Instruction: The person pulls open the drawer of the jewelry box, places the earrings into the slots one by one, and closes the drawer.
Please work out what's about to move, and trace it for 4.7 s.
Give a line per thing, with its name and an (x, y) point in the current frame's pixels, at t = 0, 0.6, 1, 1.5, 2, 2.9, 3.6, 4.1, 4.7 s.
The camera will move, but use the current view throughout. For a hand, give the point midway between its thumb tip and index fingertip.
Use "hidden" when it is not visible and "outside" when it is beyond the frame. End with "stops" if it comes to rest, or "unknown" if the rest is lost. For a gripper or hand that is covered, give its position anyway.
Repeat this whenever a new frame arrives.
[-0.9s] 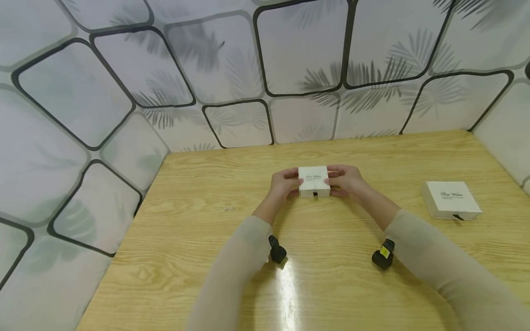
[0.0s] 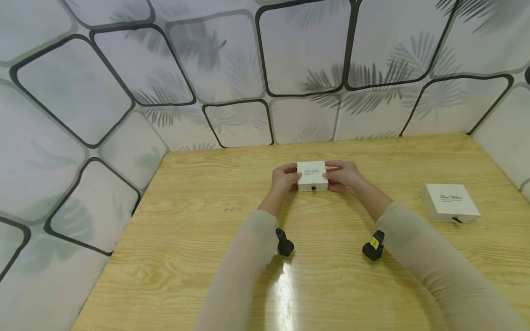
white jewelry box with drawer: (312, 175) (311, 169) (311, 168) (311, 165) stops
left hand: (300, 170) (299, 163) (300, 167) (300, 163) (299, 162) (298, 167) (303, 176) (317, 183) (333, 190)
right hand: (324, 169) (323, 163) (322, 165) (322, 162) (322, 159) (324, 160) (331, 165) (346, 167) (369, 177)

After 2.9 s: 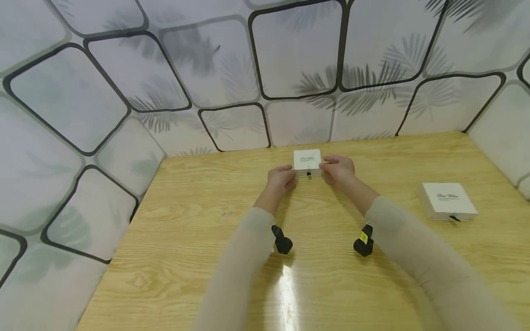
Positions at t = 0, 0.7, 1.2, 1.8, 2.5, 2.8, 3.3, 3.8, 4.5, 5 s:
left hand: (295, 169) (300, 178) (314, 185) (330, 190) (359, 192) (372, 193) (391, 200) (411, 200) (425, 204) (426, 204)
right hand: (321, 161) (328, 166) (342, 168) (365, 177) (399, 178) (413, 178) (448, 177) (471, 178) unknown

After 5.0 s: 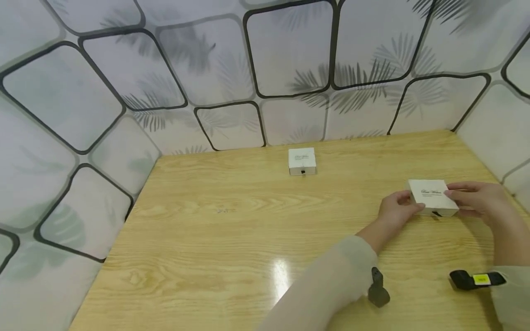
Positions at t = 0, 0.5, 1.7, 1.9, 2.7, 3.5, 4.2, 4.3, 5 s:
white jewelry box with drawer: (432, 197) (422, 203) (392, 192) (390, 191) (377, 190) (364, 191) (350, 195) (347, 194) (331, 196)
left hand: (417, 199) (401, 197) (377, 191) (374, 191) (362, 191) (349, 193) (337, 193) (336, 193) (321, 195)

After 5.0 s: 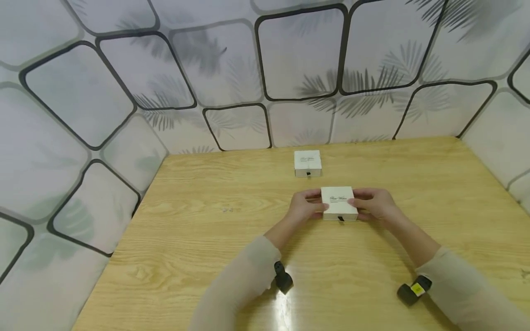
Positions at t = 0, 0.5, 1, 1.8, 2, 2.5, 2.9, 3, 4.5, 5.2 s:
white jewelry box with drawer: (339, 202) (329, 203) (321, 202) (312, 203) stops
left hand: (326, 198) (317, 198) (308, 198) (299, 200) (299, 200) (299, 201) (299, 202) (298, 202) (298, 222) (307, 221)
right hand: (348, 196) (339, 196) (330, 195) (322, 197) (322, 198) (322, 198) (321, 197) stops

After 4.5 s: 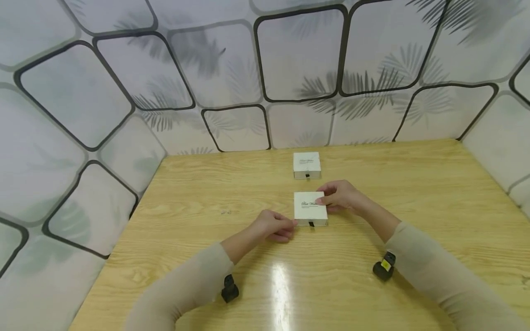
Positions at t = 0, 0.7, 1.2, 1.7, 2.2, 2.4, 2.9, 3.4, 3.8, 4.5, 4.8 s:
left hand: (296, 224) (306, 223) (315, 225) (317, 225) (317, 226) (318, 226) (318, 229) (318, 232) stops

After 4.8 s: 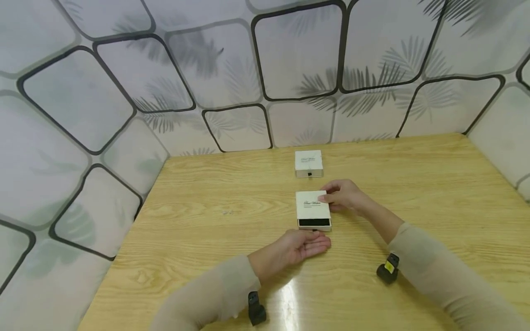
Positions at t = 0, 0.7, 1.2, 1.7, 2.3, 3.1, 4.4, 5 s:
left hand: (320, 234) (319, 233) (320, 231) (320, 231) (320, 233) (321, 245) (321, 251) (323, 249)

